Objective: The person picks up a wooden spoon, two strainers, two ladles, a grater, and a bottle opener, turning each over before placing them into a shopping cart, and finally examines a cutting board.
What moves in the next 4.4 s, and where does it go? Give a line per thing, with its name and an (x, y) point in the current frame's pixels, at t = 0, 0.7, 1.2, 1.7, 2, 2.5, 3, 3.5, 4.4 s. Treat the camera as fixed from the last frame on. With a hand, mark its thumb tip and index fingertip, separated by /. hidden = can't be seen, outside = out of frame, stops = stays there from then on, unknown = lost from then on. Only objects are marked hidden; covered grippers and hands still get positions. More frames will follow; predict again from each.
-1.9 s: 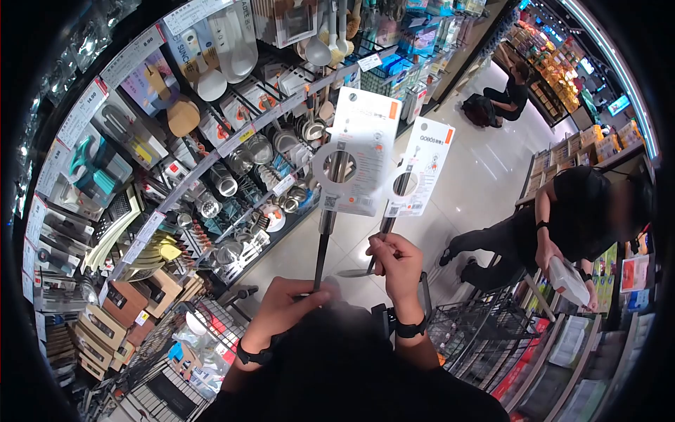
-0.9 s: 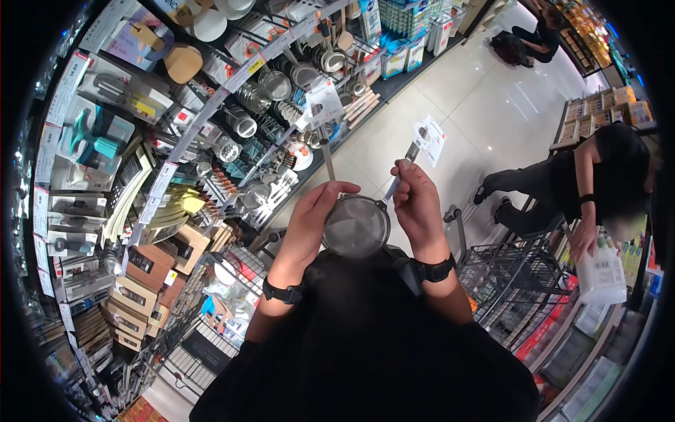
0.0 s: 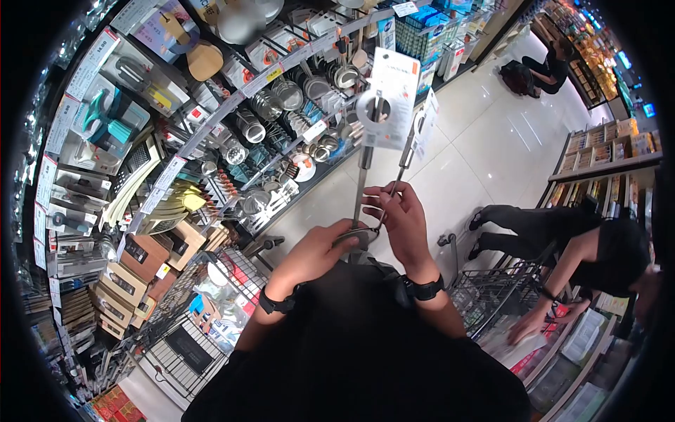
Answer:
steel mesh strainer with white and orange card: (364, 165) (375, 165) (408, 165) (408, 167) (411, 172) (417, 172) (419, 174) (404, 187) (204, 351)
steel mesh strainer with white and orange card: (403, 169) (385, 167) (398, 143) (420, 176) (419, 182) (427, 180) (427, 182) (410, 192) (206, 350)
left hand: (358, 239)/(361, 227) (360, 248)/(358, 230) (348, 236)/(344, 224) (348, 219)/(348, 214) (355, 224)/(354, 216) (359, 223)/(356, 213) (359, 218)/(356, 212) (343, 223)/(344, 221) (217, 369)/(217, 364)
right hand: (386, 195)/(381, 190) (365, 191)/(375, 174) (399, 178)/(386, 167) (400, 179)/(388, 174) (405, 181)/(394, 172) (416, 179)/(402, 168) (418, 181)/(405, 168) (410, 182)/(394, 173) (276, 290)/(274, 287)

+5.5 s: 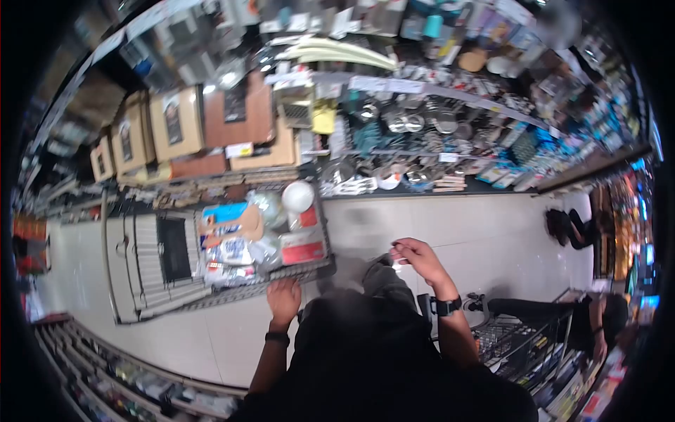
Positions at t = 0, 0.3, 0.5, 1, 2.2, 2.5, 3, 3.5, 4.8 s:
steel ladle with white and red card: hidden hidden hidden (404, 103) (415, 127) (407, 143) (389, 155) (373, 164) (363, 167)
steel ladle with white and red card: hidden hidden hidden (406, 101) (416, 125) (410, 143) (386, 154) (370, 165) (366, 164)
left hand: (297, 285)/(295, 283) (298, 283)/(296, 280) (299, 279)/(296, 276) (306, 295)/(282, 291) (336, 316)/(323, 316) (333, 305)/(321, 303) (375, 183)/(371, 186) (390, 174)/(387, 174) (383, 184)/(380, 183)
right hand: (401, 248)/(394, 245) (408, 200)/(400, 199) (411, 169)/(406, 172) (399, 124)/(409, 123) (408, 131)/(407, 125) (400, 158)/(399, 157) (409, 179)/(413, 188) (412, 196)/(406, 206) (396, 195)/(390, 186)

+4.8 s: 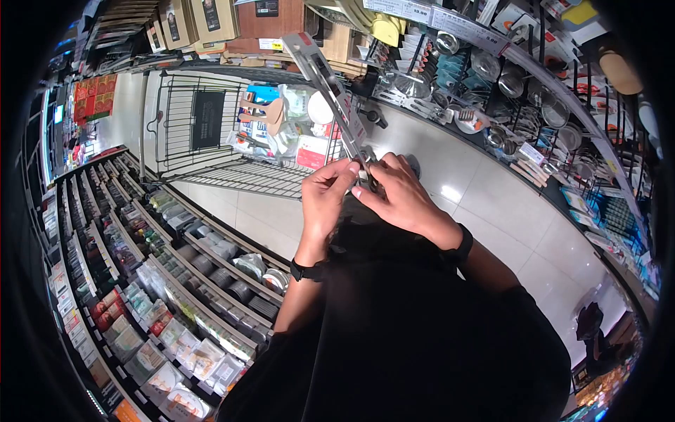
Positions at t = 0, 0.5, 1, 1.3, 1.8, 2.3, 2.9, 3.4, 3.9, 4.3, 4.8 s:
steel ladle with white and red card: (340, 132) (342, 134) (330, 135) (341, 135) (347, 134) (360, 130) (357, 132) (386, 123) (356, 122) (326, 122) (356, 139)
steel ladle with white and red card: (347, 129) (367, 131) (401, 131) (399, 129) (361, 136) (390, 126) (366, 130) (390, 125) (383, 122) (352, 120) (346, 130)
left hand: (353, 168)/(357, 161) (350, 166)/(362, 164) (341, 164)/(351, 160) (348, 166)/(356, 162) (350, 169)/(356, 162) (351, 189)/(356, 177) (356, 189)/(359, 183) (357, 187)/(367, 184) (362, 192)/(367, 173) (342, 191)/(346, 175) (316, 201)/(321, 182)
right hand: (361, 191)/(367, 171) (372, 180)/(371, 172) (378, 175)/(379, 177) (374, 176)/(378, 174) (363, 185)/(364, 178) (370, 179)/(378, 179) (367, 187)/(370, 188) (371, 173)/(362, 169) (367, 178)/(362, 165) (381, 156)/(385, 126) (357, 138)/(352, 119)

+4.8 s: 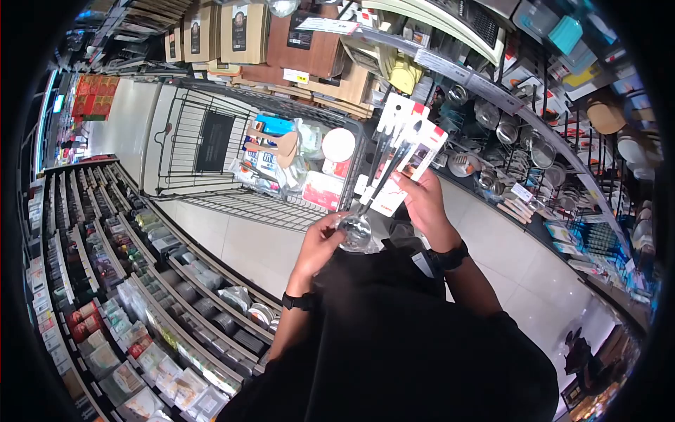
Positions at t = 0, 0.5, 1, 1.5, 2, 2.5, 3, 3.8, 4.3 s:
steel ladle with white and red card: (387, 177) (279, 166) (244, 159) (245, 163) (250, 171) stops
steel ladle with white and red card: (377, 169) (272, 164) (246, 159) (244, 167) (253, 176) stops
brown-handled ladle with white and orange card: hidden hidden hidden hidden hidden hidden (541, 118) (530, 158) (518, 230)
brown-handled ladle with white and orange card: hidden hidden hidden hidden hidden hidden (545, 117) (533, 159) (519, 235)
left hand: (344, 233)/(350, 215) (248, 210)/(255, 206) (237, 174)/(241, 167) (251, 165)/(254, 171) (267, 198)/(269, 197) (321, 234)/(318, 230) (330, 239)/(328, 237) (334, 239)/(332, 234) (363, 217)/(363, 205)
right hand: (396, 177)/(392, 160) (308, 176)/(316, 163) (348, 217)/(350, 210) (369, 257)/(368, 252) (396, 221)/(395, 216) (470, 168)/(467, 165) (525, 117)/(534, 116) (519, 152)/(518, 152) (519, 209)/(504, 203)

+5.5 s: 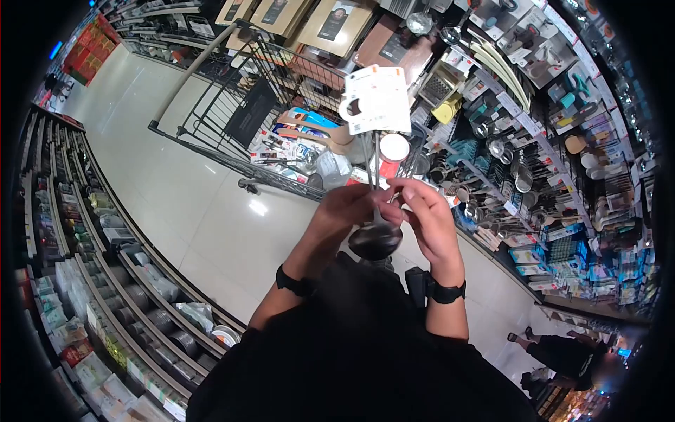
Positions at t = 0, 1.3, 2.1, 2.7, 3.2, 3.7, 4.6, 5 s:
brown-handled ladle with white and orange card: (370, 169) (315, 119) (299, 127) (312, 139) (320, 140) (328, 143) (329, 144) (333, 147)
brown-handled ladle with white and orange card: (378, 167) (414, 123) (495, 157) (416, 137) (419, 138) (423, 141) (430, 146) (432, 148)
left hand: (379, 191)/(389, 201) (328, 164)/(343, 166) (296, 181)/(329, 185) (311, 194)/(342, 200) (320, 196)/(340, 197) (324, 198)/(346, 201) (324, 198)/(347, 205) (326, 200)/(351, 207)
right hand: (405, 191)/(391, 182) (421, 219)/(437, 214) (437, 207)/(418, 211) (406, 210)/(387, 215) stops

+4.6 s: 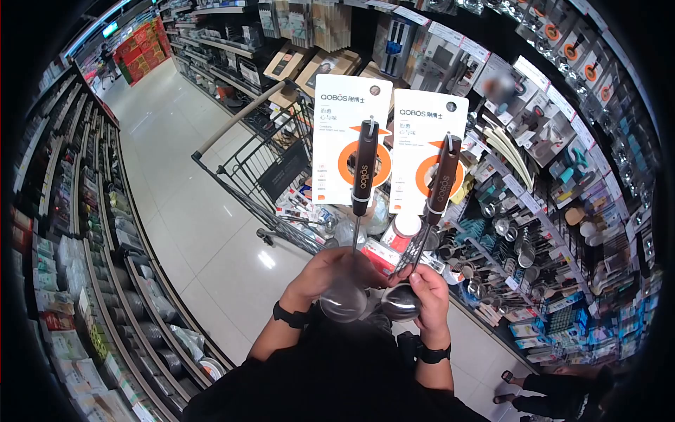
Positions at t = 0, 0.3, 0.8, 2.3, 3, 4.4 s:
brown-handled ladle with white and orange card: (359, 215) (361, 218) (363, 217) (427, 174) (455, 165) (458, 163)
brown-handled ladle with white and orange card: (435, 224) (436, 226) (435, 226) (484, 185) (485, 165) (483, 174)
left hand: (349, 256)/(365, 264) (350, 258)/(368, 266) (352, 257)/(369, 265) (427, 201)/(435, 206) (464, 186)/(468, 190) (465, 180)/(469, 185)

